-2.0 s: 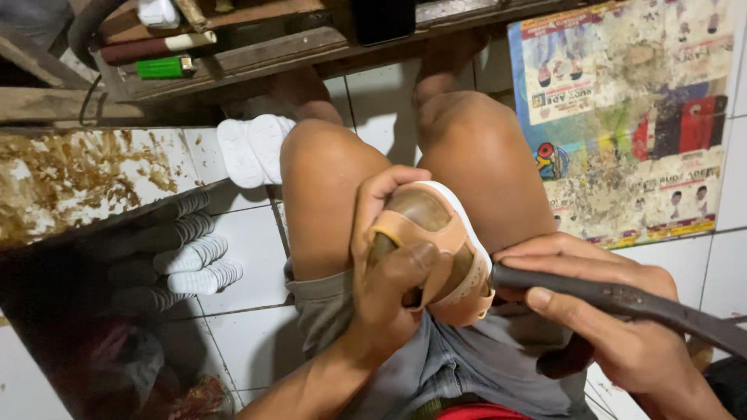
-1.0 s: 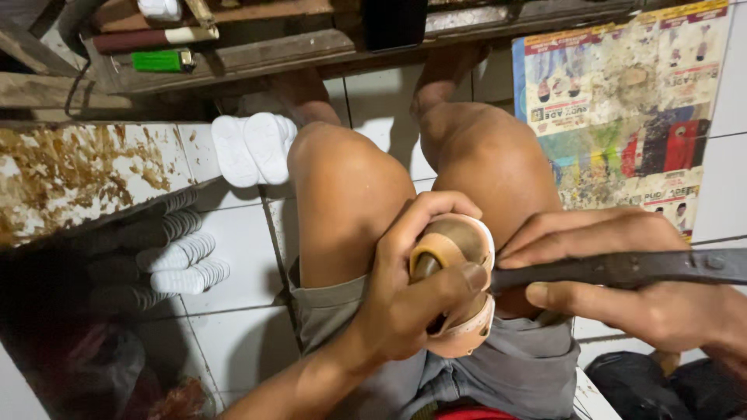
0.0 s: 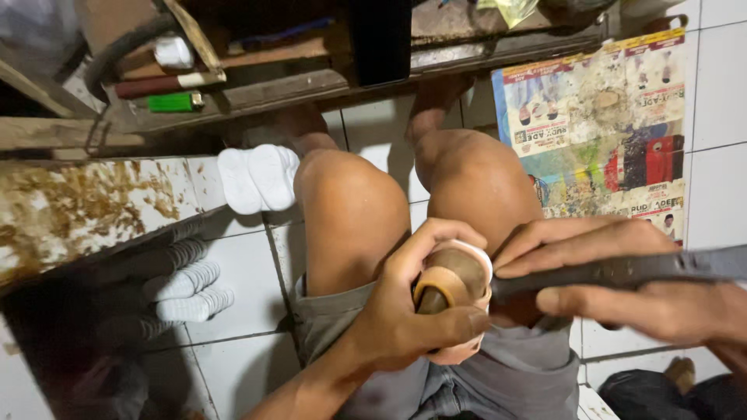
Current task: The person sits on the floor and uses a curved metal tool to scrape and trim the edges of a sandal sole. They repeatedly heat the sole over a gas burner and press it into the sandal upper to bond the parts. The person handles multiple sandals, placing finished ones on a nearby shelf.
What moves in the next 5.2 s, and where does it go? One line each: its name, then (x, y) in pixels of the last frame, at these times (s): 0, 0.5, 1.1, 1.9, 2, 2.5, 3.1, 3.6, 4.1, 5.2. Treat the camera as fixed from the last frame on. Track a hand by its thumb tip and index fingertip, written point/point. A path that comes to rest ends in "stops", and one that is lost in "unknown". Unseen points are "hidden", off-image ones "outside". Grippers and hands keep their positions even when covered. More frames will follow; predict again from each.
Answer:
curved black metal tool with handle: (624, 272) (578, 205) (583, 240) stops
peach sandal with white sole: (453, 294) (522, 325) (573, 379) (524, 394) (534, 384) (560, 230) (535, 257) (564, 318) (417, 306) (460, 342)
left hand: (484, 323)/(482, 245) (591, 418)/(516, 258) outside/(587, 298) outside/(555, 356) outside/(542, 305) (568, 265)/(560, 189) (538, 262)/(540, 225) (540, 379)/(550, 287) (400, 347)/(391, 254) (479, 399)/(418, 308)
right hand: (562, 307)/(519, 285) (561, 203)/(578, 176) (554, 418)/(615, 314) outside/(521, 310) outside/(529, 306) (564, 293)/(647, 225) (542, 265)/(553, 191) (582, 349)/(562, 278) (499, 315)/(444, 253) outside/(468, 283)

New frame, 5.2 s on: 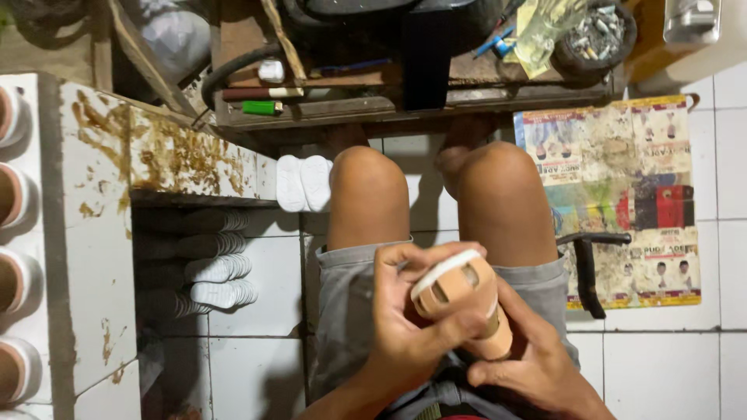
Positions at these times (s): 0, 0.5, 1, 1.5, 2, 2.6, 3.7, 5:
peach sandal with white sole: (463, 301) (493, 336) (479, 321) (486, 304) (503, 307) (482, 316) (501, 300) (604, 154)
left hand: (473, 322)/(430, 257) (473, 352)/(450, 277) (455, 322)/(440, 246) (513, 315)/(476, 247) (502, 296)/(499, 228) (442, 267)/(490, 242) (435, 267)/(474, 212) (466, 214)/(482, 192)
right hand: (474, 381)/(477, 272) (515, 411)/(527, 305) (492, 402)/(529, 287) (507, 385)/(501, 283) (508, 347)/(511, 293) (497, 375)/(490, 298) (545, 355)/(524, 290) (616, 175)/(588, 158)

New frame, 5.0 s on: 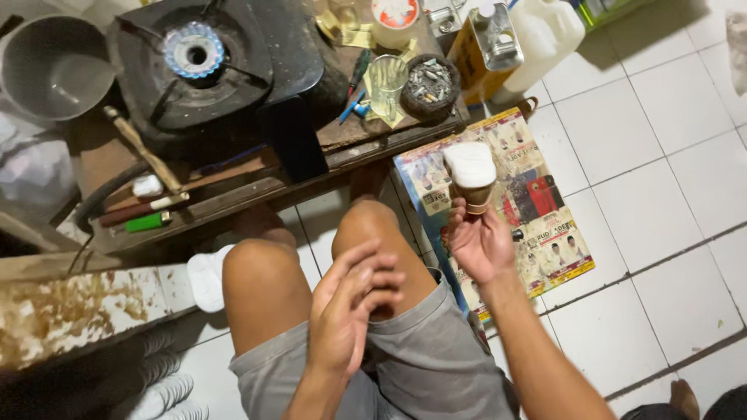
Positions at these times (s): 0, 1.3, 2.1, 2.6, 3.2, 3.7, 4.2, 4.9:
peach sandal with white sole: (470, 175) (464, 266) outside outside outside outside hidden hidden
peach sandal upper on a brown last: hidden hidden outside outside (313, 291) (335, 143) (354, 139) (328, 157)
white rubber sole: hidden hidden hidden hidden hidden hidden (207, 272) (163, 220)
left hand: (364, 274)/(376, 246) (458, 317)/(453, 279) outside outside outside (167, 343)/(155, 326) (246, 257)/(214, 257) (168, 234)/(153, 195)
right hand: (485, 190)/(458, 183) (473, 272)/(451, 233) outside outside (300, 230)/(278, 219) (366, 98)/(327, 124) (391, 99)/(357, 114) (355, 114)/(317, 144)

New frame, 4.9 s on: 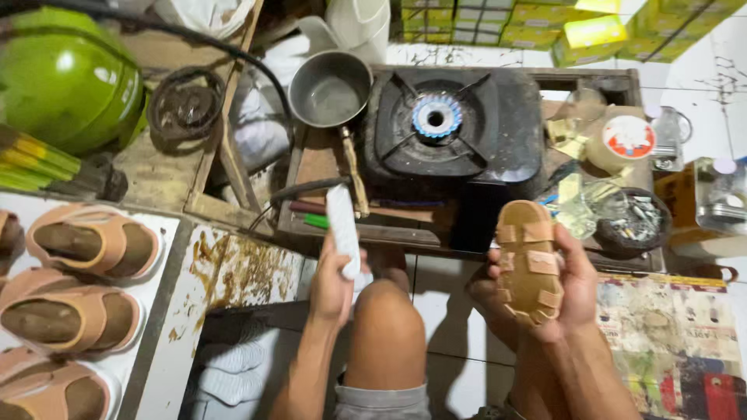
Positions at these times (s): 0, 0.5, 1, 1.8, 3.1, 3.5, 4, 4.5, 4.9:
peach sandal upper on a brown last: (528, 261) (538, 260) (528, 259) (534, 235) (478, 103) (400, 63) (393, 68) (500, 174) (565, 375)
white rubber sole: (343, 231) (431, 87) (391, 94) (427, 101) (405, 88) (426, 282) (425, 256) (419, 253) (429, 333)
left hand: (347, 248)/(346, 209) (442, 99)/(414, 57) (403, 90)/(388, 78) (442, 130)/(400, 60) (410, 98)/(370, 55) (394, 239)/(430, 235) (372, 225)/(422, 211) (373, 224)/(412, 206) (375, 297)/(423, 269)
right hand: (561, 228)/(505, 234) (571, 230)/(520, 227) (561, 227)/(508, 228) (564, 200)/(531, 199) (475, 93)/(489, 85) (386, 59)/(409, 46) (375, 54)/(406, 56) (548, 101)/(499, 120) (627, 340)/(546, 306)

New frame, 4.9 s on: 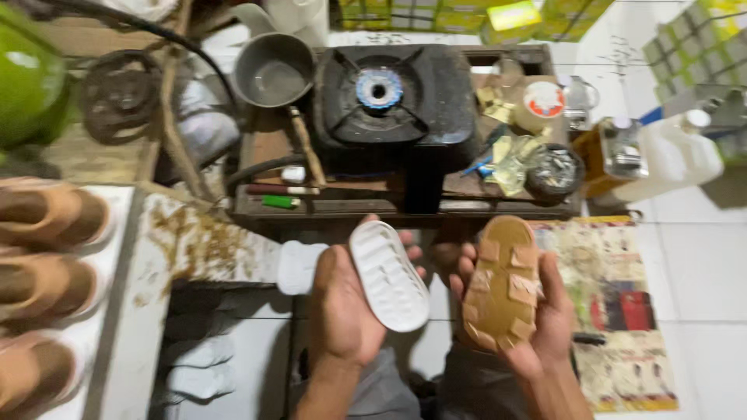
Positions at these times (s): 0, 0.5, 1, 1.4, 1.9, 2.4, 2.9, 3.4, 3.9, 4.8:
peach sandal upper on a brown last: (502, 283) (457, 339) (446, 345) (448, 366) outside (450, 418) (459, 417) outside outside outside
white rubber sole: (389, 276) (415, 324) (413, 322) (418, 327) (417, 374) (420, 368) (424, 378) (436, 396) (486, 406) outside
left hand: (336, 246)/(378, 219) (389, 327)/(412, 278) (394, 322)/(415, 284) (395, 345)/(421, 304) (385, 400)/(418, 352) (388, 408)/(421, 356) (394, 414)/(429, 364) outside/(436, 387) outside/(472, 405) outside
right hand: (549, 253)/(486, 239) (442, 375)/(487, 307) (433, 371)/(470, 307) (427, 397)/(470, 334) outside/(472, 391) (494, 390)/(454, 363) (499, 387)/(450, 368) outside/(482, 386) outside outside

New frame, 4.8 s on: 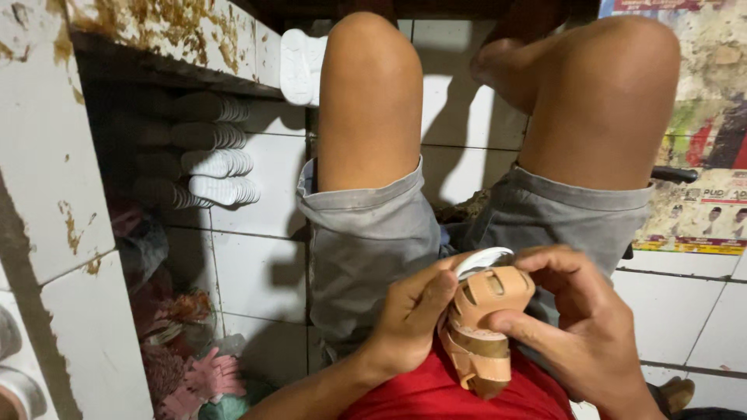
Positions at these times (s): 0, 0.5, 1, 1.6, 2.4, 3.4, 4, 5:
peach sandal upper on a brown last: (482, 327) (477, 322) (475, 331) (460, 242) (474, 249) (551, 42) (544, 61) (497, 244)
white rubber sole: (482, 260) (475, 262) (476, 277) (512, 212) (523, 212) (538, 73) (538, 88) (534, 196)
left hand: (447, 275)/(483, 261) (437, 274)/(465, 268) (461, 323)/(474, 282) (465, 216)/(461, 158) (483, 233)/(476, 170) (574, 101)/(576, 0) (552, 107)/(548, 43) (485, 208)/(502, 162)
right hand: (500, 319)/(523, 261) (486, 324)/(512, 266) (484, 329)/(529, 261) (474, 324)/(455, 255) (546, 233)/(568, 148) (590, 96)/(624, 41) (597, 112)/(621, 82) (551, 239)/(561, 182)

